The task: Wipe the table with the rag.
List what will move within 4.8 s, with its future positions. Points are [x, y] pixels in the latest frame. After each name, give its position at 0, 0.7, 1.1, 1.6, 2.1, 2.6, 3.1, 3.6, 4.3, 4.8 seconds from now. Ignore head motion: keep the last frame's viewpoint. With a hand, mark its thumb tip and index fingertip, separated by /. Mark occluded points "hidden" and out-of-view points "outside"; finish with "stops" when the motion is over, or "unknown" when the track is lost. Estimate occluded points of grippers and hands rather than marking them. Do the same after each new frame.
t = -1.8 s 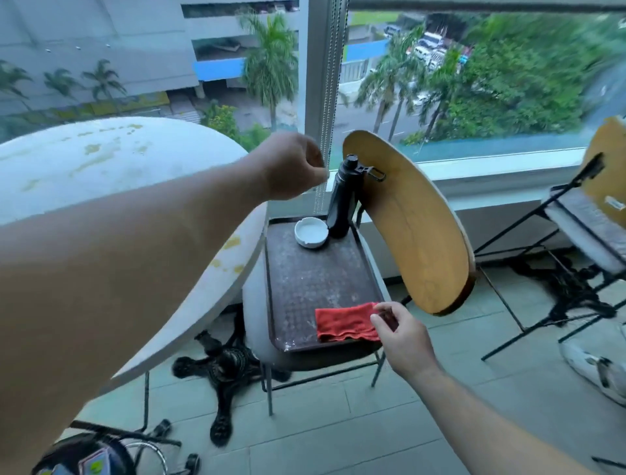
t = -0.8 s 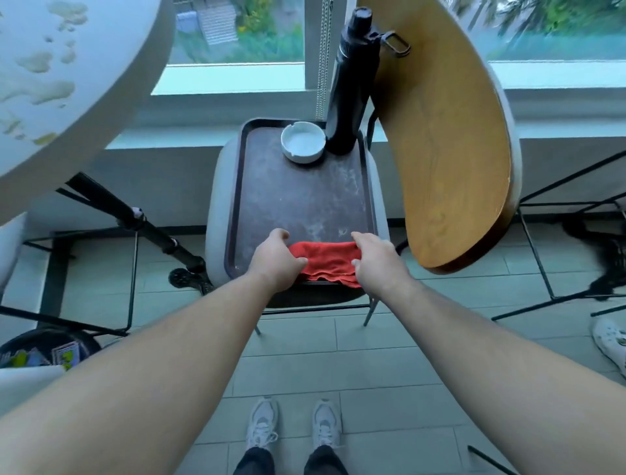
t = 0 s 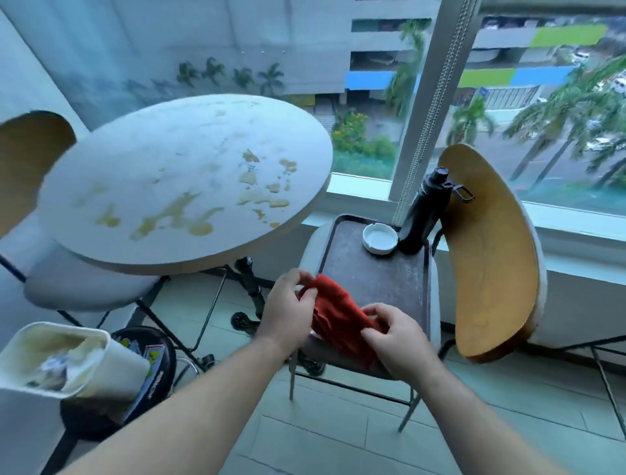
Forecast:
red cloth rag: [341, 318] [84, 340] [3, 280] [51, 243] [88, 224] [80, 205] [59, 207] [107, 190] [103, 193] [109, 203]
left hand: [315, 288]/[318, 284] [38, 274]/[37, 267] outside outside [24, 171]/[19, 158] [8, 181]/[13, 182] [67, 139]/[70, 147] [69, 138]/[78, 144] [64, 138]/[75, 145] [68, 144]/[79, 139]
right hand: [367, 334]/[357, 321] [59, 299]/[100, 238] outside/[22, 252] [61, 202]/[44, 186] [99, 171]/[99, 149] outside/[15, 167] outside/[3, 156] [45, 171]/[73, 136] [46, 175]/[59, 140] [39, 187]/[75, 143]

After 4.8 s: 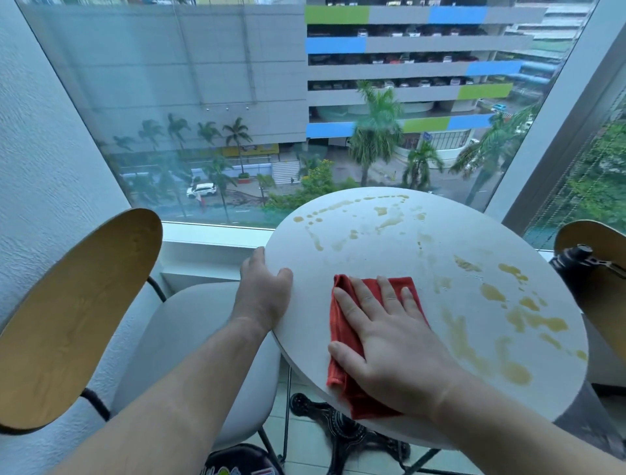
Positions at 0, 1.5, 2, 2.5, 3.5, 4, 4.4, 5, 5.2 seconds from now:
red cloth rag: [375, 343] [349, 286] [324, 293] [363, 283] [330, 299] [327, 252] [325, 274] [339, 243] [337, 260]
left hand: [282, 269]/[279, 259] [278, 234]/[281, 231] [283, 228]/[289, 242] [280, 228]/[275, 229] [279, 237]/[283, 240] [277, 230]/[275, 242] [282, 220]/[289, 234] [285, 216]/[286, 234] [292, 207]/[286, 230]
right hand: [330, 341]/[337, 279] [317, 275]/[324, 240] [300, 288]/[295, 251] [327, 279]/[344, 236] [296, 300]/[305, 250] [295, 250]/[312, 216] [297, 269]/[300, 230] [308, 240]/[326, 208] [304, 258]/[319, 221]

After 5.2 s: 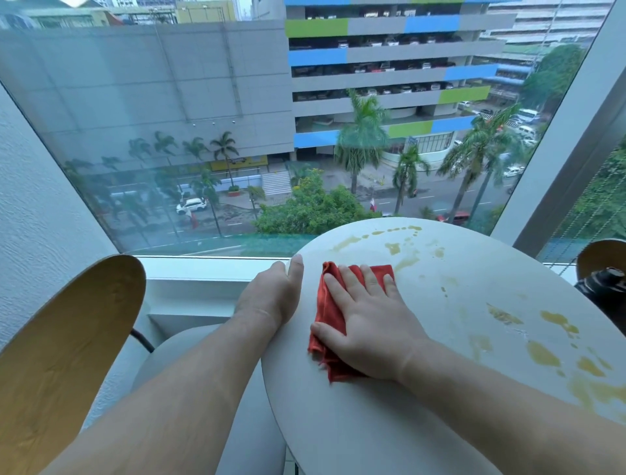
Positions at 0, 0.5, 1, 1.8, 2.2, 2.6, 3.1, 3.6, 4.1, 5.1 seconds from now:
red cloth rag: [353, 319] [339, 279] [358, 319] [356, 292] [374, 265] [352, 291] [374, 259] [353, 261] [354, 277] [396, 358]
left hand: [294, 252]/[287, 275] [292, 259]/[285, 276] [297, 254]/[287, 266] [295, 251]/[289, 264] [295, 251]/[290, 267] [297, 241]/[297, 256] [300, 241]/[301, 256] [299, 236]/[300, 252] [301, 238]/[297, 251] [299, 283]/[270, 290]
right hand: [314, 321]/[327, 269] [308, 276]/[318, 239] [328, 315]/[327, 270] [330, 285]/[327, 250] [351, 256]/[351, 230] [328, 284]/[326, 249] [355, 249]/[355, 225] [331, 251]/[330, 225] [330, 269]/[334, 239] [368, 356]/[360, 303]

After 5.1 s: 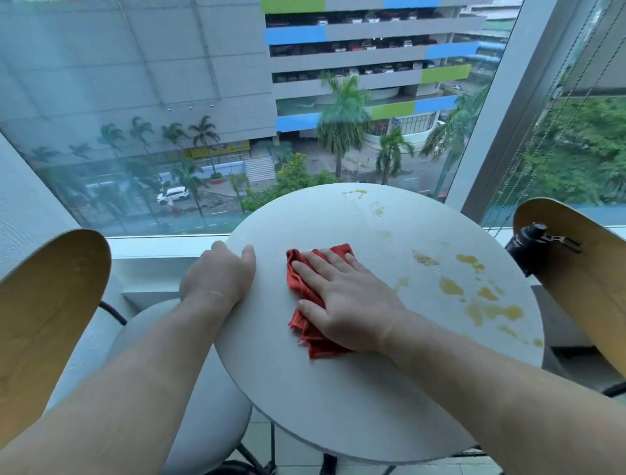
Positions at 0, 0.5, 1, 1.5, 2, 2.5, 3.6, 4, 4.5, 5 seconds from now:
red cloth rag: [325, 299] [317, 306] [360, 355] [358, 381] [414, 385] [401, 360] [409, 268] [418, 285] [419, 281] [367, 261]
left hand: [245, 243]/[221, 253] [231, 268]/[208, 288] [242, 289]/[207, 297] [245, 300]/[207, 298] [243, 297]/[210, 296] [241, 304]/[210, 316] [427, 248]/[413, 225] [447, 282]/[439, 248] [453, 282]/[443, 245] [396, 250]/[380, 223]
right hand: [299, 298]/[295, 255] [284, 308]/[287, 262] [333, 351]/[325, 299] [332, 385]/[318, 323] [397, 390]/[365, 331] [374, 367]/[354, 309] [456, 210]/[458, 224] [457, 209]/[458, 221] [461, 210]/[461, 225] [459, 211]/[455, 220]

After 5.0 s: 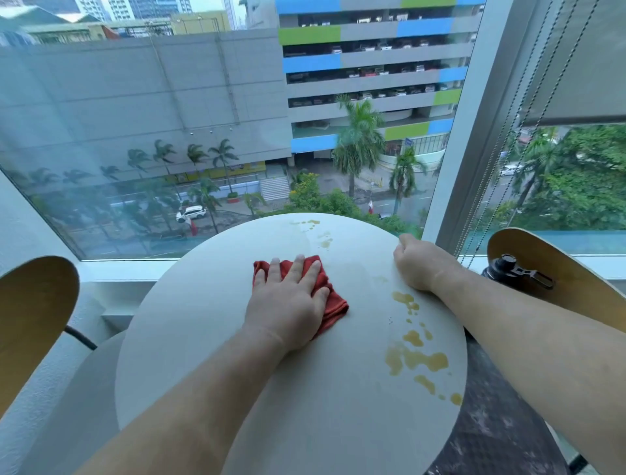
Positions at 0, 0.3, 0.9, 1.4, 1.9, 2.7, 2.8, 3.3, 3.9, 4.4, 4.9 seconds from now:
red cloth rag: [298, 296] [328, 301] [293, 267] [298, 285] [316, 254] [336, 300] [333, 303] [316, 252] [273, 230] [297, 240] [326, 228]
left hand: [325, 285]/[317, 256] [354, 296]/[350, 262] [317, 255]/[309, 233] [319, 275]/[319, 247] [334, 241]/[338, 228] [363, 304]/[372, 284] [362, 312]/[365, 278] [343, 252]/[340, 231] [291, 228]/[288, 212] [313, 241]/[315, 223] [348, 230]/[347, 213]
right hand: [406, 243]/[405, 252] [388, 238]/[384, 235] [381, 239]/[377, 233] [383, 241]/[388, 233] [384, 237]/[394, 242] [383, 237]/[392, 241] [383, 238]/[392, 242] [384, 237]/[395, 247] [383, 234]/[393, 231] [382, 236]/[393, 237] [392, 235]/[395, 246]

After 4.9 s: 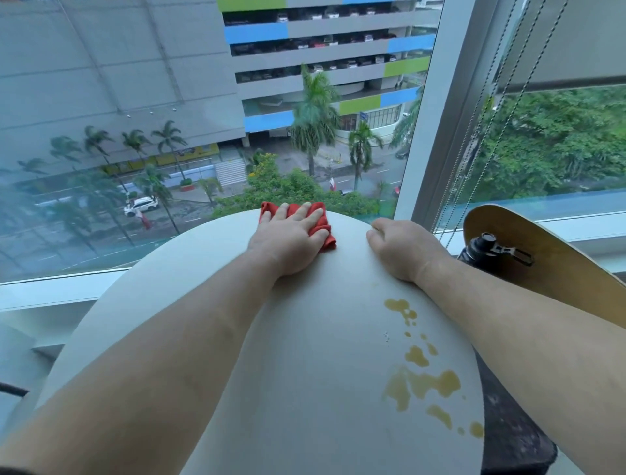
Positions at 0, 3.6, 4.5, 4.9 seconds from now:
red cloth rag: [297, 227] [373, 294] [397, 338] [430, 412]
left hand: [325, 228]/[320, 206] [400, 304]/[403, 270] [434, 351]/[431, 305] [445, 378]/[421, 349]
right hand: [375, 229]/[378, 240] [455, 297]/[445, 317] [468, 308]/[453, 323] [478, 309]/[460, 293]

